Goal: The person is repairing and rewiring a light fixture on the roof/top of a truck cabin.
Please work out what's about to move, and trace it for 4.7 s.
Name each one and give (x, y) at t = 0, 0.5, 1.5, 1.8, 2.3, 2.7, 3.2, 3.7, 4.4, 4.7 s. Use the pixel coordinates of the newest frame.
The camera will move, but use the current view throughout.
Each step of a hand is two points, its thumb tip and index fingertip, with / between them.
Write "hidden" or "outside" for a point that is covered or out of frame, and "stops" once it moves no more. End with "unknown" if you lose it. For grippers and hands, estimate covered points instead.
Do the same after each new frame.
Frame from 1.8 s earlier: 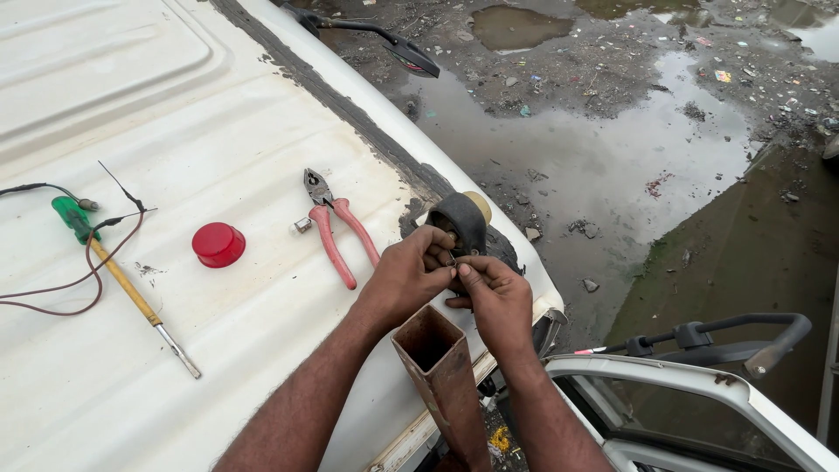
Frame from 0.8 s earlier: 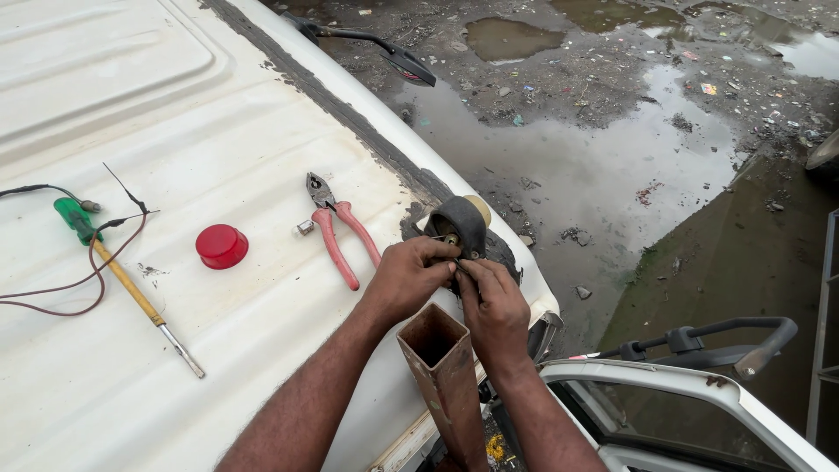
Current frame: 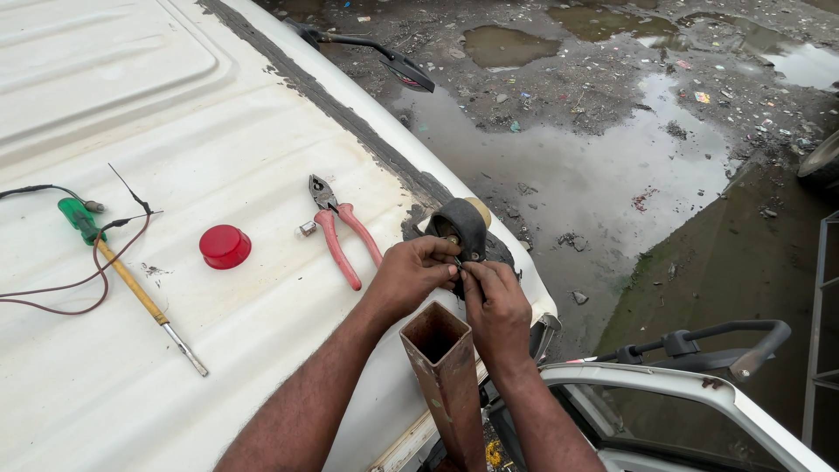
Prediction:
left hand: (454, 268)/(456, 251) (453, 270)/(452, 256) (457, 285)/(455, 270) (457, 283)/(455, 269) (457, 267)/(458, 267) (461, 270)/(464, 264) (458, 265)/(460, 264) (460, 275)/(463, 270) (458, 272)/(461, 269) (461, 271)/(461, 263)

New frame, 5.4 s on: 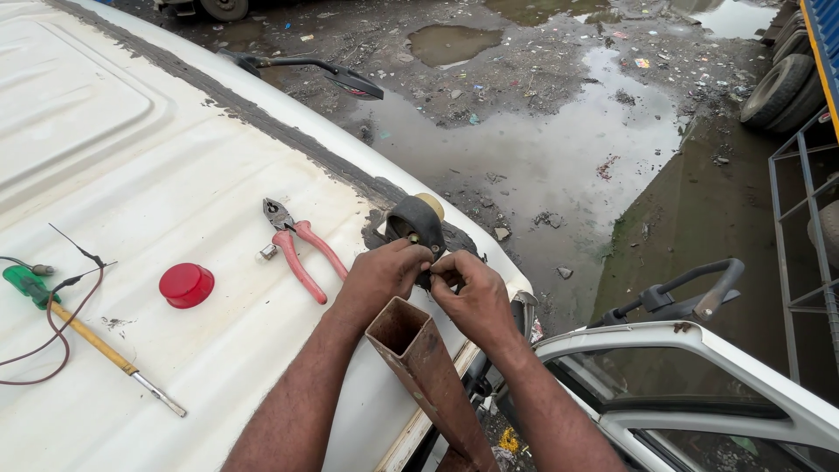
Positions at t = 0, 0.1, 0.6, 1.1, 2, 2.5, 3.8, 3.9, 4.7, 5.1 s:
right hand: (434, 278)/(437, 270) (435, 276)/(435, 268) (446, 261)/(434, 254) (434, 261)/(435, 247) (426, 264)/(440, 262) (432, 264)/(430, 260) (421, 269)/(431, 258) (421, 272)/(431, 260) (428, 268)/(433, 256) (449, 254)/(426, 271)

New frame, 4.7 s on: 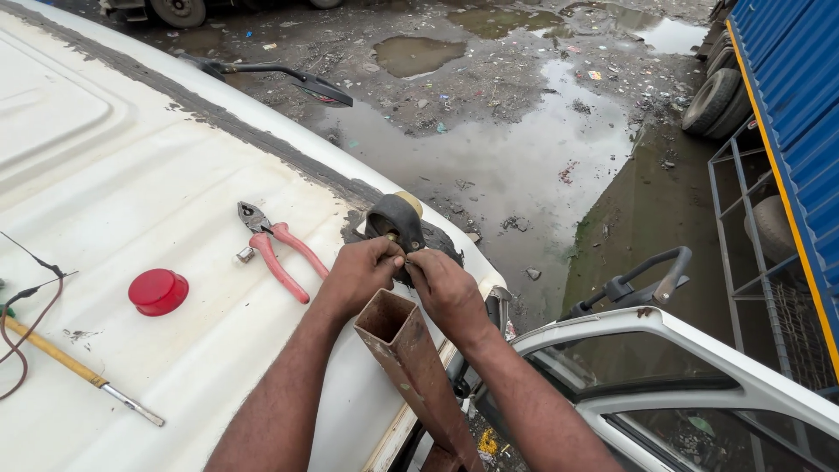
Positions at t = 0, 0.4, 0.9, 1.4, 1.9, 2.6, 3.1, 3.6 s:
small metal bulb socket with thin wires: (401, 262) (400, 265) (400, 266) (395, 253) (395, 258) (396, 251) (389, 242) (390, 250)
left hand: (400, 260)/(399, 259) (399, 260)/(400, 262) (399, 261)/(402, 266) (392, 261)/(381, 252) (388, 267)/(378, 258) (393, 265)/(391, 267) (381, 250)/(377, 243) (390, 270)/(389, 267)
right hand: (409, 268)/(414, 255) (429, 254)/(406, 272) (407, 278)/(408, 265) (403, 284)/(412, 258) (407, 282)/(423, 251) (403, 283)/(413, 255) (403, 276)/(395, 254) (406, 272)/(395, 258)

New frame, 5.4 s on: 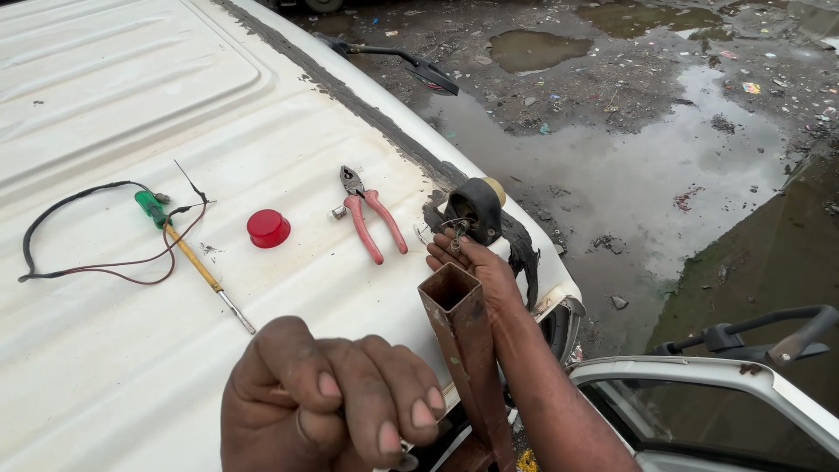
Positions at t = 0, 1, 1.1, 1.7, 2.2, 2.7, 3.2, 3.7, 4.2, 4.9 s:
right hand: (465, 238)/(448, 233) (472, 255)/(473, 248) (471, 256)/(472, 249) (458, 243)/(452, 226) (458, 244)/(450, 224) (455, 243)/(451, 225) (454, 242)/(451, 221) (455, 240)/(458, 222) (454, 240)/(459, 220) (463, 245)/(462, 240)

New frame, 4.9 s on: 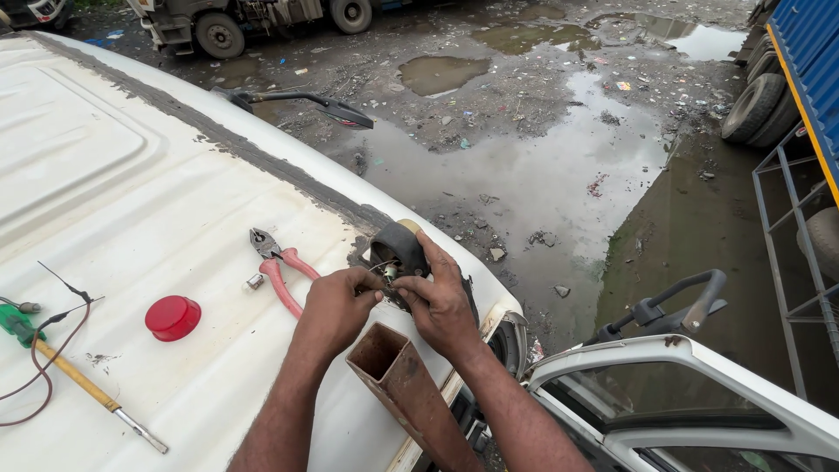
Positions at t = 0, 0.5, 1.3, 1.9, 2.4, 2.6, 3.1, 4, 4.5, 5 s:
left hand: (380, 294)/(380, 289) (384, 298)/(384, 287) (388, 288)/(386, 275) (368, 257)/(368, 265) (374, 258)/(372, 265) (366, 252)/(362, 262) (375, 264)/(378, 263) (368, 281)/(361, 285) (373, 283)/(366, 287) (366, 275)/(364, 274)
right hand: (399, 292)/(398, 286) (400, 286)/(404, 279) (418, 285)/(413, 280) (389, 291)/(387, 265) (387, 287)/(383, 285) (387, 289)/(380, 289) (398, 266)/(377, 264) (394, 266)/(375, 278) (391, 266)/(370, 275) (384, 266)/(374, 272)

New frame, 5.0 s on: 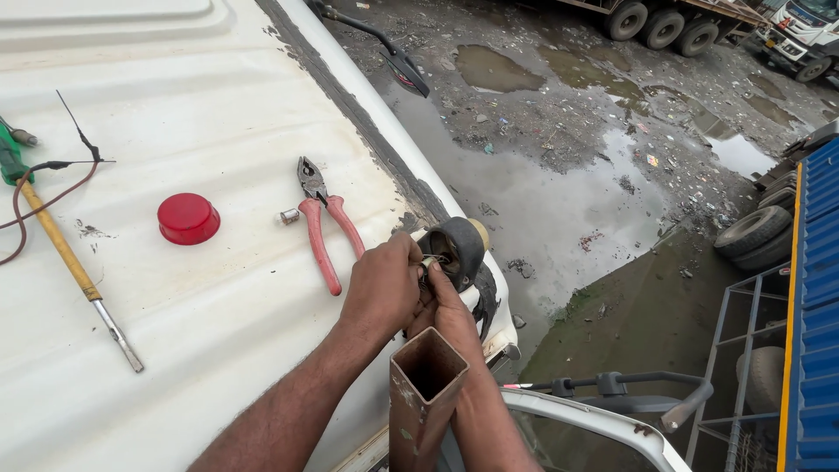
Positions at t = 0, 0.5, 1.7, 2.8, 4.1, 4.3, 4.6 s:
small metal bulb socket with thin wires: (426, 266) (444, 269) (420, 267) (446, 280) (446, 282) (446, 273) (442, 269)
left hand: (417, 267)/(413, 264) (443, 269)/(434, 264) (410, 243)/(412, 251) (444, 281)/(442, 277) (436, 293)/(442, 289) stops
right hand: (436, 264)/(421, 264) (429, 274)/(409, 282) (440, 271)/(438, 253) (447, 293)/(456, 285) (454, 300)/(460, 295) (457, 292)/(456, 294) (463, 290)/(455, 300)

